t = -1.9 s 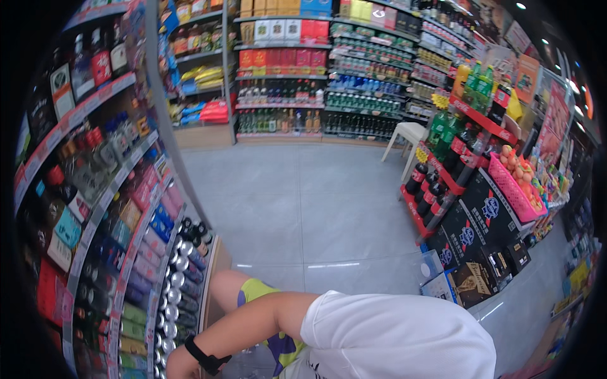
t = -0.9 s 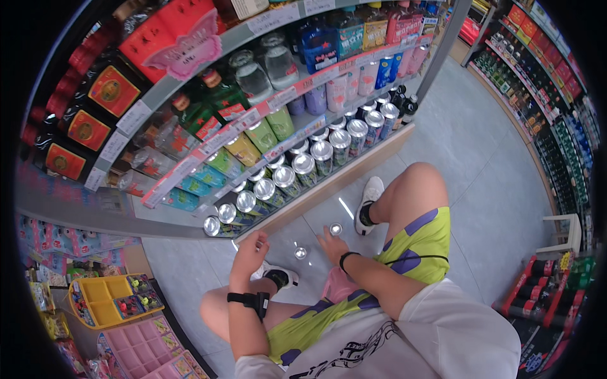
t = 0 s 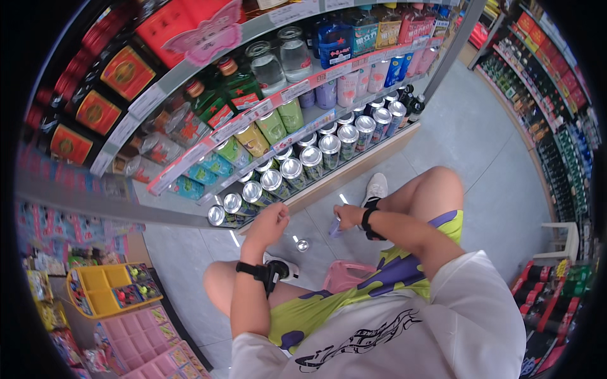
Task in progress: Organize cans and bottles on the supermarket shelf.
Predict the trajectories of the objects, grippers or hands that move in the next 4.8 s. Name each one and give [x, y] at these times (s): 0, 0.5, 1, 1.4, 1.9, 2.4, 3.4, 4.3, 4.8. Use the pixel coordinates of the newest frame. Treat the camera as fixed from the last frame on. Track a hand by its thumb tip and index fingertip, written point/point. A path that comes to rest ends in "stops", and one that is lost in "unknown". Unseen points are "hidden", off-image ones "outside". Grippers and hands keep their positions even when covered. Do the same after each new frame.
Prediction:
purple drink can: [336, 226] [342, 107] [321, 100] [312, 102] [306, 105] stops
purple drink can: [303, 245] [303, 245] [303, 245] [303, 245] [303, 245] [304, 242] [305, 201] [346, 98] [346, 92]
left hand: [289, 216]/[286, 210] [294, 211]/[290, 207] [288, 220]/[286, 215] [285, 228]/[283, 221] [277, 240]/[274, 233] [267, 254]/[263, 248] [308, 226]/[296, 198] [309, 202]/[306, 193] [304, 214]/[301, 207]
right hand: [341, 224]/[339, 212] [355, 109]/[364, 92] [323, 100]/[339, 79] [311, 94]/[327, 76] [302, 199]/[315, 198] [310, 246]/[305, 231] [333, 195]/[306, 182] [345, 100]/[360, 74] [344, 93]/[359, 67]

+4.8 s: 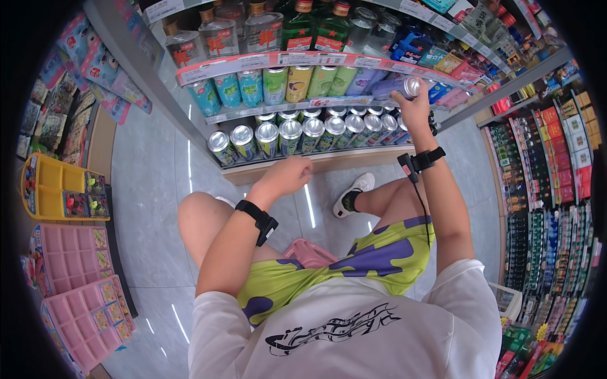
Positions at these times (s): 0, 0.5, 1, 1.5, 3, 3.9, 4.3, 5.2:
purple drink can: [396, 89] [395, 88] [399, 89] [381, 85] [364, 83] stops
left hand: [310, 175]/[309, 167] [309, 178]/[309, 171] [311, 178]/[312, 171] [307, 179]/[306, 172] [305, 183]/[306, 174] [297, 162]/[297, 154] [297, 164]/[296, 158] [300, 170]/[299, 164]
right hand: [393, 89]/[413, 77] [393, 88]/[413, 77] [393, 89]/[414, 78] [377, 86]/[398, 73] [365, 80]/[378, 62] [361, 85]/[375, 84] [382, 88]/[394, 73] [380, 85]/[403, 85]

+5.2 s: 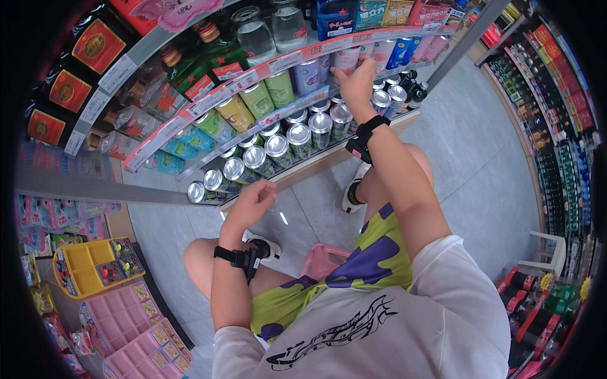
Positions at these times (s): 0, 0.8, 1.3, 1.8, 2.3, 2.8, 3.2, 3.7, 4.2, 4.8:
pale pink drink can: [346, 61] [348, 64] [362, 74] [307, 142] [282, 157] [347, 84] [356, 66] [347, 59] [345, 61] [352, 63]
left hand: [277, 194]/[276, 188] [276, 196]/[275, 189] [279, 194]/[278, 186] [301, 166]/[286, 143] [286, 166]/[269, 142] [281, 165]/[280, 154] [282, 168]/[283, 165] [284, 171]/[285, 167] [283, 171]/[284, 168] [280, 178]/[280, 174]
right hand: [335, 68]/[360, 58] [335, 72]/[358, 56] [363, 69]/[378, 64] [316, 125]/[320, 115] [300, 166]/[300, 131] [330, 99]/[347, 77] [339, 72]/[365, 58] [333, 68]/[360, 55] [335, 66]/[358, 56] [298, 78]/[320, 57]

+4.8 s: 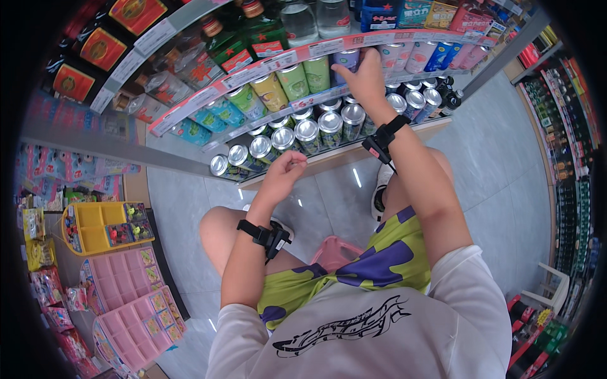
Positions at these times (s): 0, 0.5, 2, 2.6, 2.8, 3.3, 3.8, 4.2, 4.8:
left hand: [306, 163]/[306, 159] [291, 166]/[292, 161] [293, 168]/[294, 163] [296, 168]/[296, 165] [295, 169]/[296, 165] [296, 170]/[295, 166] stops
right hand: [335, 65]/[360, 49] [341, 65]/[362, 47] [313, 78]/[322, 54] [314, 74]/[323, 51] [316, 75]/[323, 51] [317, 72]/[326, 49] [319, 71]/[329, 47] [302, 82]/[301, 58] [298, 82]/[297, 59]

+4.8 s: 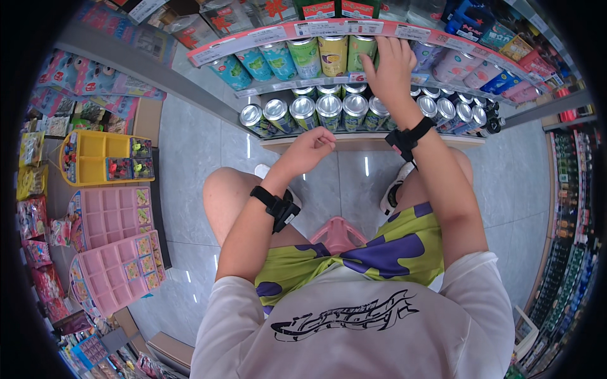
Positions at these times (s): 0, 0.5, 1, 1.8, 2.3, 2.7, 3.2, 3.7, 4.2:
left hand: [334, 145]/[333, 142] [318, 149]/[319, 145] [319, 141]/[319, 136] [293, 152]/[294, 146] [298, 152]/[298, 148] [302, 151]/[301, 146] [307, 151]/[306, 146] [311, 152]/[311, 149] [317, 151]/[316, 147]
right hand: [363, 54]/[371, 32] [320, 60]/[332, 36] [332, 57]/[337, 34] [264, 73]/[256, 42] [256, 63]/[259, 47] [254, 63]/[257, 40] [241, 74]/[231, 53] [231, 61]/[236, 49] [240, 55]/[240, 43]

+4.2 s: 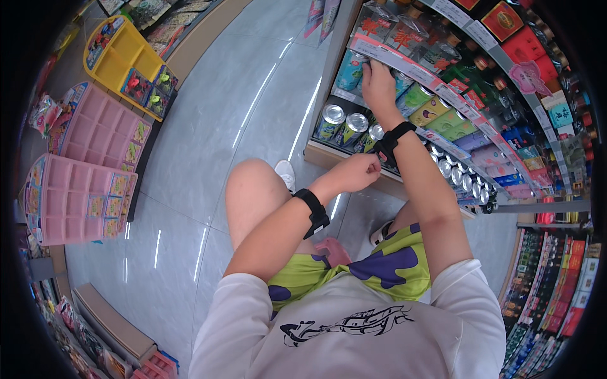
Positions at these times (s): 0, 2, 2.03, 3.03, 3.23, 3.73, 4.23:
left hand: [378, 172]/[376, 169] [371, 155]/[369, 149] [371, 152]/[370, 145] [356, 82]/[359, 56] [352, 71]/[349, 51] [354, 67]/[348, 48] [358, 68]/[352, 55]
right hand: [363, 64]/[367, 55] [382, 109]/[383, 92] [386, 113]/[386, 99] [408, 171]/[406, 166] [405, 172]/[403, 168] [399, 176]/[397, 173] [392, 178]/[389, 175]

